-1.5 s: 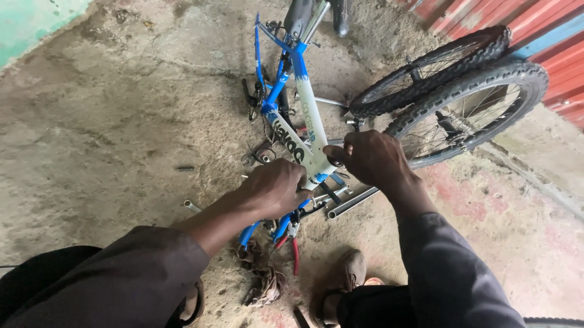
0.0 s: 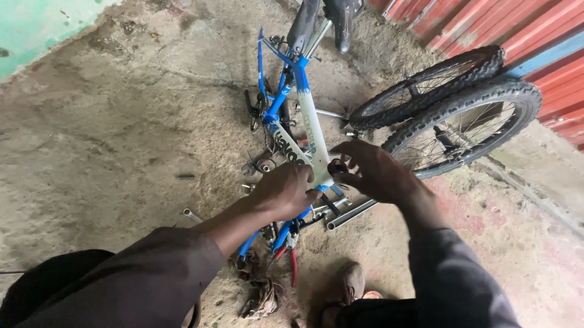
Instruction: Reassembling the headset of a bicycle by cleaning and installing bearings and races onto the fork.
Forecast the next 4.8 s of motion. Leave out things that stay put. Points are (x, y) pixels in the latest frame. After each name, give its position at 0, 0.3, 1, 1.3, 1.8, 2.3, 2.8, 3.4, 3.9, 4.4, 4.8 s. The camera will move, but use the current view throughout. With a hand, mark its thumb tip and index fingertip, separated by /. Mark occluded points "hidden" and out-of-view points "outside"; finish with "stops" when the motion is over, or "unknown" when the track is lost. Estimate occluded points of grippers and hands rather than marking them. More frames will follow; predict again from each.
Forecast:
blue bicycle fork: (276, 226) (286, 217) (286, 211) (285, 210) stops
black headset ring nut: hidden hidden (308, 168) (316, 169) (315, 167) (315, 166) (265, 114) (308, 161) (309, 164) stops
left hand: (317, 192)/(309, 183) (321, 185)/(311, 180) (320, 176)/(320, 172) (317, 161)/(326, 163) (310, 156)/(323, 156) (314, 157)/(323, 155) (261, 108)/(266, 105) (323, 160)/(321, 160) stops
right hand: (332, 172)/(334, 158) (330, 165)/(344, 158) (331, 164)/(341, 157) (328, 161)/(344, 163) (335, 171)/(336, 150) (327, 157)/(343, 160) (328, 173)/(332, 156) (330, 160)/(344, 161) (334, 171)/(335, 157) (331, 168)/(343, 163) (330, 166)/(341, 162)

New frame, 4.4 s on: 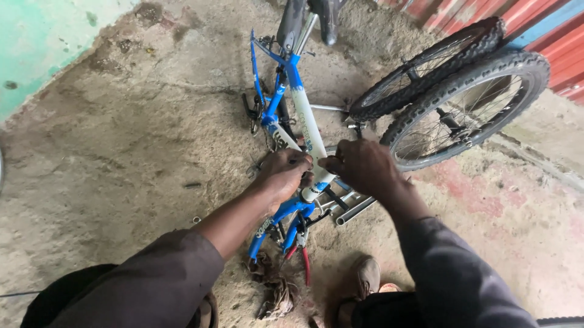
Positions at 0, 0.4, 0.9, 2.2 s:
blue bicycle fork: (287, 212) (287, 210) (293, 224) (276, 217)
left hand: (308, 158)/(310, 161) (312, 160)/(313, 163) (323, 190)/(312, 156) (340, 182)/(308, 161)

